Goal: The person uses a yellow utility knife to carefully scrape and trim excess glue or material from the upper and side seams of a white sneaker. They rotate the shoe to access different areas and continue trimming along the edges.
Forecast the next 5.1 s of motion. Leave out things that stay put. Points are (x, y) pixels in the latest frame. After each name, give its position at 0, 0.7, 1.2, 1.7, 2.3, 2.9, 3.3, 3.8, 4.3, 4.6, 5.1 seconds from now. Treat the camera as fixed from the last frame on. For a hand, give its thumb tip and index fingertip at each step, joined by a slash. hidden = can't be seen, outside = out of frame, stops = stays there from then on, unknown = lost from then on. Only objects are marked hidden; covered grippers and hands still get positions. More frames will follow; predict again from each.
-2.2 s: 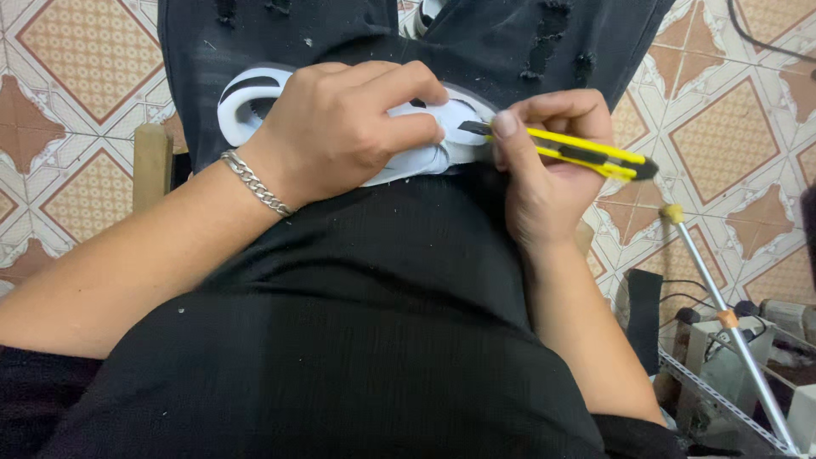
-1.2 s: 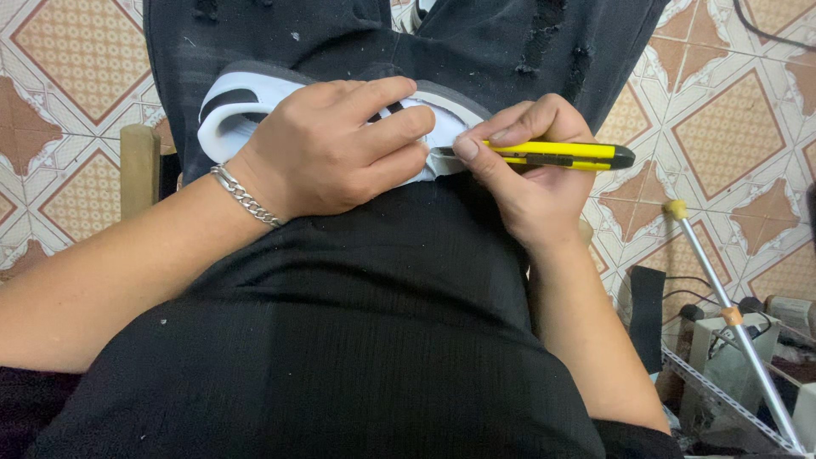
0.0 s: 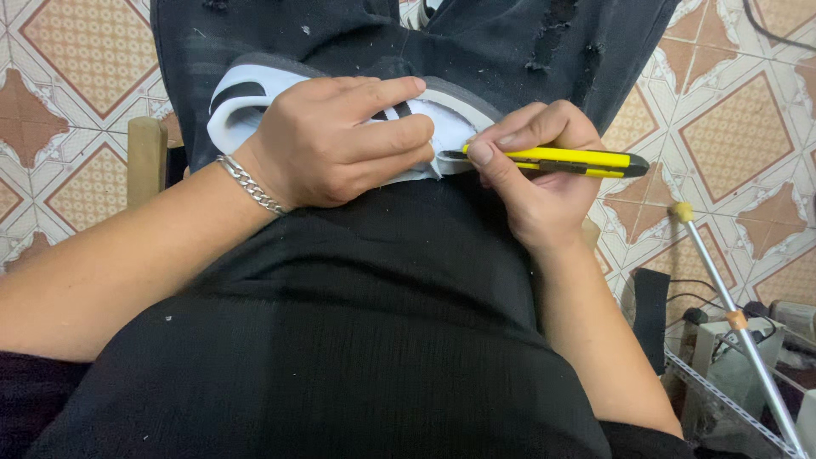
white sneaker with black stripes: (354, 121) (357, 123) (358, 127) (344, 123) (345, 122) (345, 122) (346, 123) (346, 120) (349, 119) (345, 116) (409, 110)
yellow utility knife: (552, 159) (552, 150) (552, 163) (549, 187) (544, 185) (546, 181) (550, 179) (545, 175) (592, 173) (511, 188) (544, 224)
left hand: (429, 133)/(419, 145) (435, 143)/(417, 149) (432, 153)/(419, 157) (428, 164)/(403, 163) (426, 169)/(411, 163) (424, 165)/(410, 164) (428, 166)/(407, 161) (428, 160)/(406, 162) (431, 152)/(409, 155) (422, 120)/(421, 130) (501, 214)/(476, 164)
right hand: (474, 142)/(512, 152) (471, 145)/(510, 151) (472, 157)/(516, 161) (476, 176)/(517, 180) (470, 173)/(512, 182) (470, 173)/(513, 176) (472, 168)/(516, 175) (470, 167)/(514, 171) (547, 152)/(572, 144) (458, 167)/(459, 137) (515, 181)/(516, 184)

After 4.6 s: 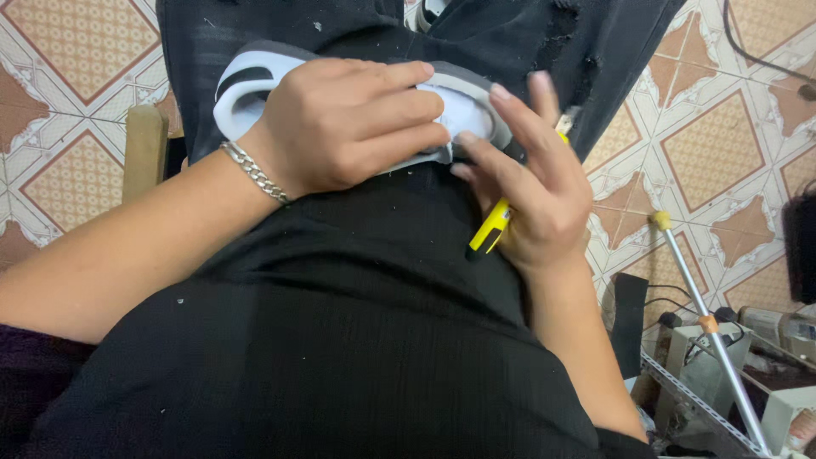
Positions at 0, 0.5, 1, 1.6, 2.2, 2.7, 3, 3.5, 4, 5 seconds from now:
white sneaker with black stripes: (360, 112) (420, 110) (424, 113) (429, 108) (431, 106) (429, 105) (429, 106) (429, 107) (437, 106) (424, 103)
yellow utility knife: (516, 189) (544, 224) (651, 226) (601, 192) (594, 190) (586, 192) (601, 188) (602, 188) (615, 192) (596, 186)
left hand: (436, 119)/(433, 129) (504, 214)/(482, 164) (479, 107)/(463, 154) (497, 144)/(459, 165) (500, 143)/(454, 167) (494, 144)/(452, 168) (497, 150)/(459, 168) (499, 179)/(462, 175) (485, 125)/(461, 170) (492, 162)/(453, 175)
right hand: (466, 166)/(467, 138) (519, 182)/(519, 185) (716, 247)/(658, 157) (536, 164)/(572, 177) (529, 168)/(564, 181) (517, 171)/(556, 182) (535, 167)/(572, 179) (538, 168)/(574, 182) (562, 159)/(588, 175) (535, 156)/(562, 171)

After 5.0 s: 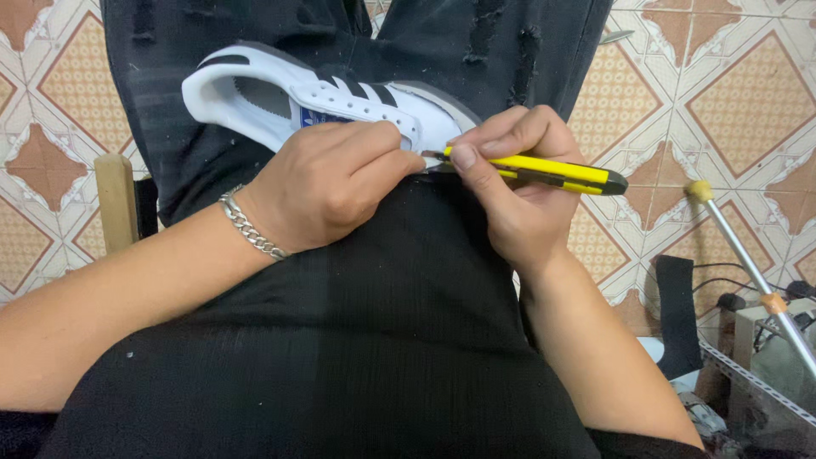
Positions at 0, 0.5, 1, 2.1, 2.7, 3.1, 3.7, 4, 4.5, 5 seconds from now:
yellow utility knife: (530, 168) (525, 163) (535, 161) (525, 156) (536, 161) (521, 164) (518, 181) (481, 171) (494, 184) (558, 141)
left hand: (421, 159)/(383, 179) (418, 161)/(410, 174) (414, 161)/(394, 188) (419, 163)/(397, 185) (430, 173)/(393, 197) (429, 180)/(391, 198) (411, 131)/(420, 151) (433, 106)/(424, 113) (404, 140)/(392, 162) (403, 140)/(380, 188)
right hand: (460, 146)/(491, 158) (453, 150)/(490, 157) (464, 153)/(503, 159) (450, 157)/(486, 156) (462, 156)/(503, 157) (445, 167)/(482, 167) (459, 164)/(469, 120) (432, 151)/(438, 141) (451, 160)/(450, 141) (492, 129)/(526, 130)

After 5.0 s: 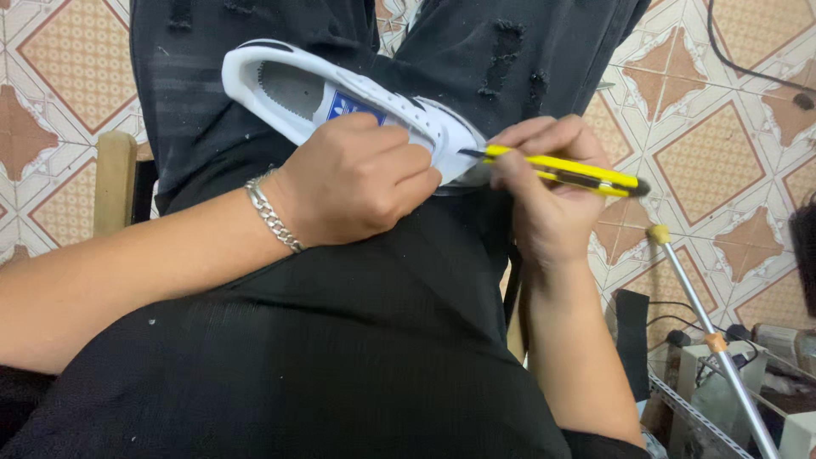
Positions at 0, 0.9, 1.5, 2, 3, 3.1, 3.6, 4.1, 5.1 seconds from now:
white sneaker with black stripes: (357, 112) (357, 116) (358, 117) (360, 117) (353, 102) (356, 99) (367, 88) (394, 112) (404, 114)
yellow utility knife: (558, 171) (536, 177) (530, 177) (581, 163) (497, 170) (500, 169) (624, 193) (547, 177) (521, 153)
left hand: (417, 151)/(389, 194) (427, 173)/(399, 199) (431, 167)/(400, 199) (424, 162)/(426, 187) (439, 140)/(449, 131) (442, 158)/(442, 122) (450, 86)/(447, 102) (473, 63)/(462, 69) (474, 63)/(463, 69)
right hand: (501, 153)/(531, 157) (467, 172)/(505, 176) (460, 175)/(497, 177) (528, 140)/(557, 140) (461, 139)/(462, 140) (463, 137)/(466, 137) (667, 231)/(636, 122) (516, 143)/(551, 132) (486, 122)/(505, 136)

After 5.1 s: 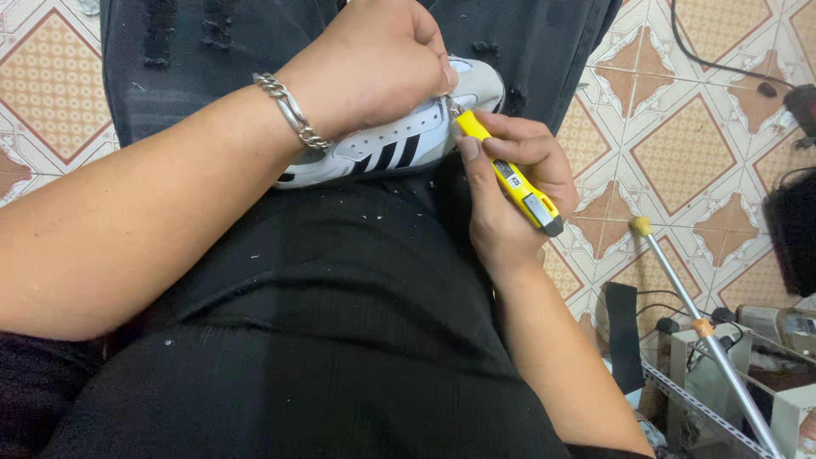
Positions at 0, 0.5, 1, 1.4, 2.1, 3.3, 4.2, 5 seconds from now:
white sneaker with black stripes: (388, 134) (388, 133) (385, 130) (388, 130) (387, 130) (370, 130) (372, 130) (379, 137)
yellow utility knife: (505, 168) (498, 169) (505, 172) (500, 170) (498, 170) (570, 162) (516, 171) (490, 173)
left hand: (453, 81)/(442, 88) (451, 82)/(442, 90) (445, 74)/(438, 81) (447, 75)/(441, 79) (446, 73)/(438, 82) (451, 85)/(459, 85) (470, 91)/(469, 89) (473, 94)/(472, 89)
right hand: (469, 140)/(489, 153) (458, 139)/(478, 154) (464, 141)/(485, 158) (461, 142)/(483, 160) (458, 145)/(482, 161) (572, 211)/(589, 168) (513, 176)/(523, 163) (479, 163)/(481, 159)

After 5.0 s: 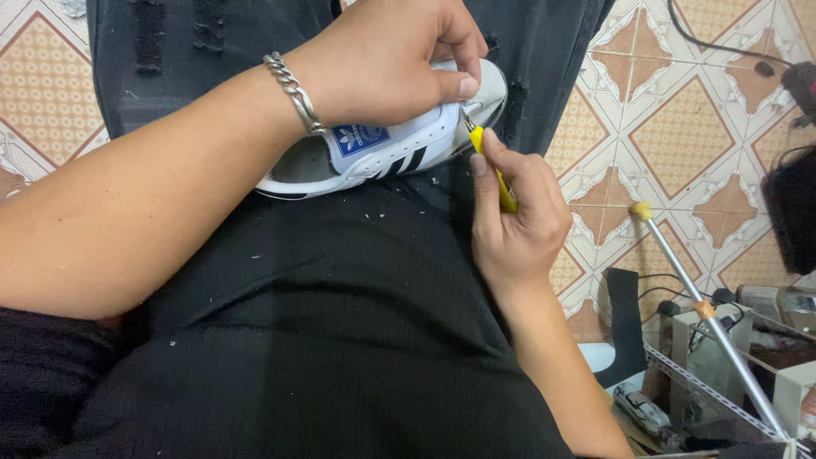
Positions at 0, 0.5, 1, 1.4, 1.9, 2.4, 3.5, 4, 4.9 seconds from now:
left hand: (474, 88)/(473, 83) (470, 90)/(471, 85) (475, 87)/(475, 80) (480, 86)/(475, 79) (481, 83)/(474, 80) (484, 82)/(475, 79) (486, 76)/(473, 73) (487, 73)/(472, 73) (476, 97)/(478, 92)
right hand: (483, 158)/(485, 155) (485, 150)/(485, 143) (485, 148)/(483, 138) (487, 148)/(486, 137) (486, 145)/(482, 138) (485, 145)/(482, 138) (492, 147)/(489, 140) (494, 147)/(491, 137) (494, 173)/(523, 139)

